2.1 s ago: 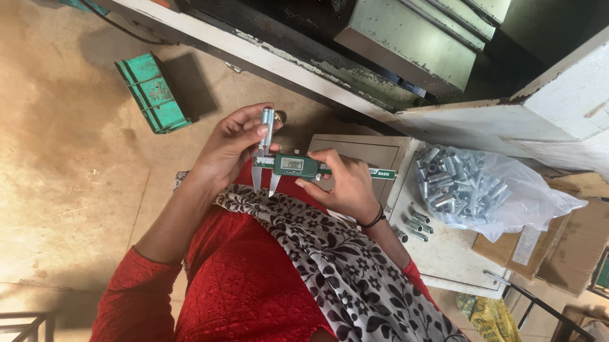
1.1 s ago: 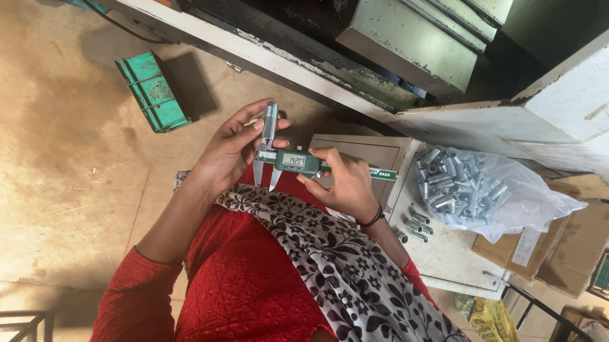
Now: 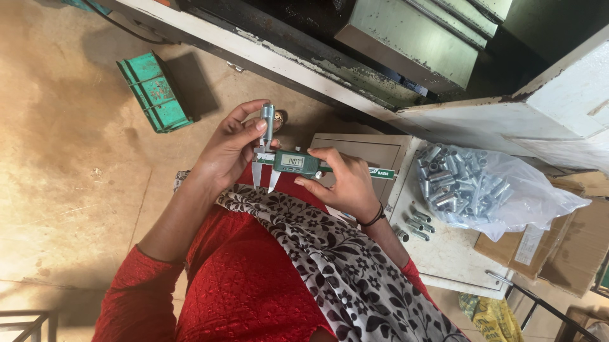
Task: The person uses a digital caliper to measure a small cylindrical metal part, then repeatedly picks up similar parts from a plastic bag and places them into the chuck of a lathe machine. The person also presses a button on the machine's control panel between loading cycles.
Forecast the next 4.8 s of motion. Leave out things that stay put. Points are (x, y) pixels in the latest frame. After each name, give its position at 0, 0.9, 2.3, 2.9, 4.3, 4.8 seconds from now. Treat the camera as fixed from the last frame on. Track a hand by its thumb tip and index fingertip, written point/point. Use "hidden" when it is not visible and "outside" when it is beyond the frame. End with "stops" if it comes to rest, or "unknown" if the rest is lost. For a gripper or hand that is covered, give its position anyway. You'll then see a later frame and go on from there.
green digital caliper: (302, 164) (303, 166) (303, 163) (303, 164) (326, 160) (324, 162)
left hand: (265, 122)/(269, 106) (268, 126)/(271, 105) (259, 116)/(271, 102) (264, 121)/(271, 102) (251, 121)/(277, 109) (252, 124)/(283, 109)
right hand: (297, 184)/(314, 154) (300, 182)/(313, 155) (299, 180)/(313, 152) (299, 181)/(312, 154) (326, 176)/(332, 150) (323, 179)/(329, 151)

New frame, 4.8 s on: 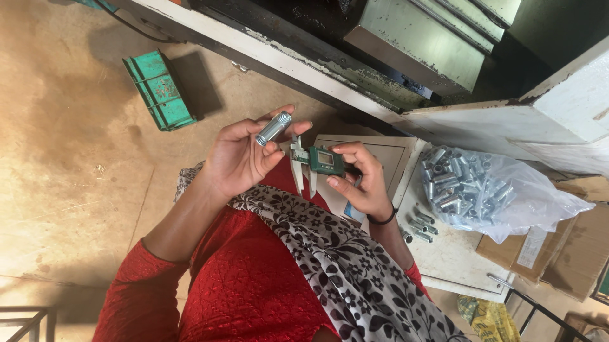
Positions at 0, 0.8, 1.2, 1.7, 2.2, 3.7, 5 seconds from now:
green digital caliper: (330, 161) (312, 168) (306, 168) (307, 166) (308, 167) (311, 169) (315, 174)
small silver metal cylinder: (273, 128) (267, 116) (269, 119) (273, 123) (276, 126) (277, 125) (269, 111)
left hand: (260, 123)/(291, 108) (258, 110)/(267, 93) (263, 115)/(271, 99) (269, 122)/(275, 101) (269, 118)/(281, 100) (273, 122)/(285, 101) (256, 111)/(280, 97)
right hand: (329, 178)/(336, 151) (310, 196)/(318, 158) (304, 197)/(317, 157) (305, 185)/(317, 154) (305, 183)/(318, 157) (303, 186)/(317, 158) (307, 191)/(321, 164)

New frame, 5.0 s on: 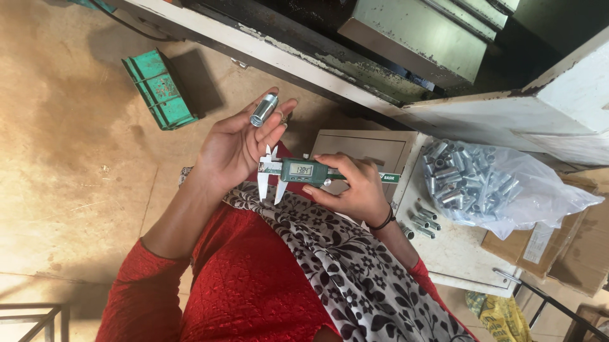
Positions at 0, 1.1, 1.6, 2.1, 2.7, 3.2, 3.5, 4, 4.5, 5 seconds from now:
green digital caliper: (310, 172) (318, 166) (328, 161) (492, 163) (448, 237) (473, 247) stops
small silver metal cylinder: (264, 109) (269, 141) (273, 130) (276, 120) (292, 123) (326, 142) (351, 153) (431, 206) (432, 219) (432, 219)
left hand: (251, 110)/(274, 94) (268, 134)/(279, 141) (268, 131)/(270, 135) (277, 111)/(283, 102) (291, 108)/(301, 113) (327, 137)/(329, 130) (339, 139)/(346, 146) (327, 120)/(334, 121) (287, 89)/(296, 98) (260, 87)/(270, 97)
right hand: (306, 189)/(319, 161) (308, 185)/(321, 154) (320, 191)/(343, 163) (474, 192)/(467, 185) (434, 240)/(434, 246) (425, 177)/(443, 175) (344, 168)/(362, 146) (426, 205)/(428, 201) (540, 234)/(538, 228) (477, 199)/(489, 191)

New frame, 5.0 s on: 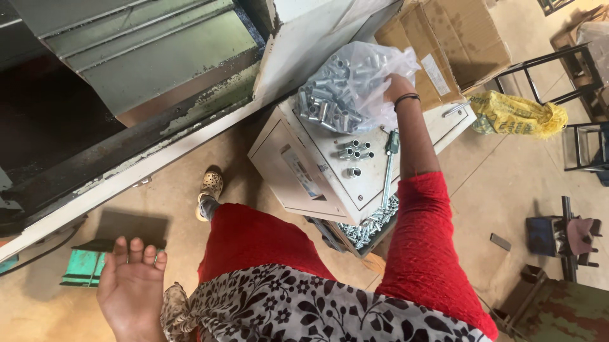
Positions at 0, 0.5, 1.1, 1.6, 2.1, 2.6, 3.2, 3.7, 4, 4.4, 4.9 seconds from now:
bunch of silver metal cylinders: hidden hidden hidden hidden hidden hidden hidden hidden hidden (275, 148) (134, 240)
left hand: (105, 255)/(122, 248) (127, 239)/(143, 230) (131, 241)/(147, 233) (120, 224)/(137, 221) (148, 231)/(165, 223) (184, 233)/(197, 221) (186, 236)/(199, 222) (176, 238)/(189, 226) (155, 237)/(170, 223) (232, 252)/(127, 228) (145, 224)/(118, 224)
right hand: (381, 93)/(383, 76) (352, 82)/(345, 69) (348, 65)/(335, 58) (362, 59)/(343, 55) (345, 96)/(334, 81) (367, 118)/(361, 103) (365, 105)/(362, 89) (380, 91)/(372, 82) (433, 67)/(430, 67) (264, 125)/(266, 121) (153, 215)/(136, 210)

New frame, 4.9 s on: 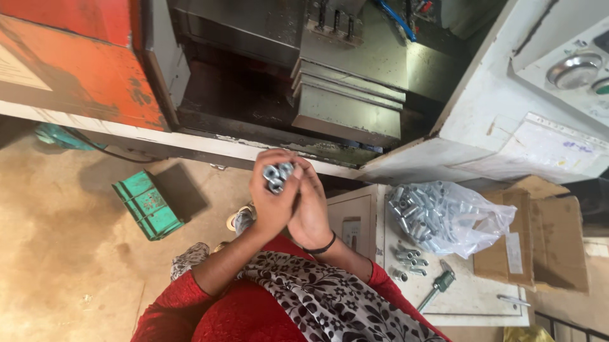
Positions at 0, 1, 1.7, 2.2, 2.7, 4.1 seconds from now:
bunch of silver metal cylinders: (278, 176) (227, 122) outside outside stops
small silver metal cylinder: hidden (319, 177) (292, 16) outside outside outside
left hand: (298, 171)/(287, 158) (224, 103)/(223, 101) outside outside outside outside
right hand: (298, 171)/(291, 161) (336, 155)/(313, 175) (306, 19)/(297, 14) outside outside outside

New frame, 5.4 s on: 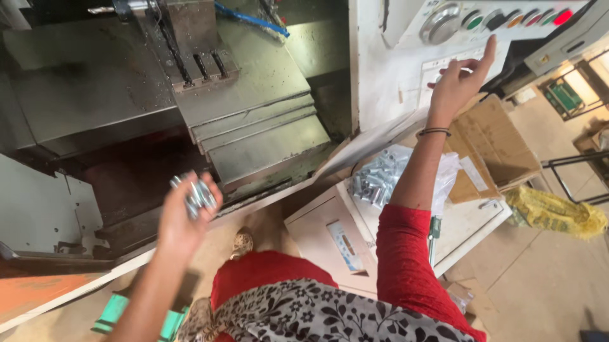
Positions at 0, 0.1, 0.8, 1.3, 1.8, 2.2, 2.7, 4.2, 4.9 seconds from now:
bunch of silver metal cylinders: (195, 195) (211, 219) (219, 279) (213, 278) (231, 271) (247, 254) (255, 247) (194, 284) (50, 116)
small silver metal cylinder: hidden (449, 59) (268, 215) (219, 238) (265, 230) (389, 224) (398, 220) hidden hidden
small silver metal cylinder: hidden hidden hidden hidden hidden hidden hidden (216, 257) (146, 95)
left hand: (191, 179)/(194, 180) (206, 203)/(215, 203) (220, 270)/(218, 258) (208, 277)/(206, 262) (228, 264)/(236, 250) (244, 244)/(250, 237) (251, 239)/(259, 231) (206, 272)/(199, 268) (35, 95)/(48, 80)
right hand: (454, 64)/(490, 36) (441, 59)/(473, 26) (264, 203)/(248, 191) (237, 225)/(216, 206) (270, 236)/(252, 222) (387, 225)/(386, 218) (411, 226)/(414, 217) (223, 259)/(214, 258) (151, 100)/(148, 89)

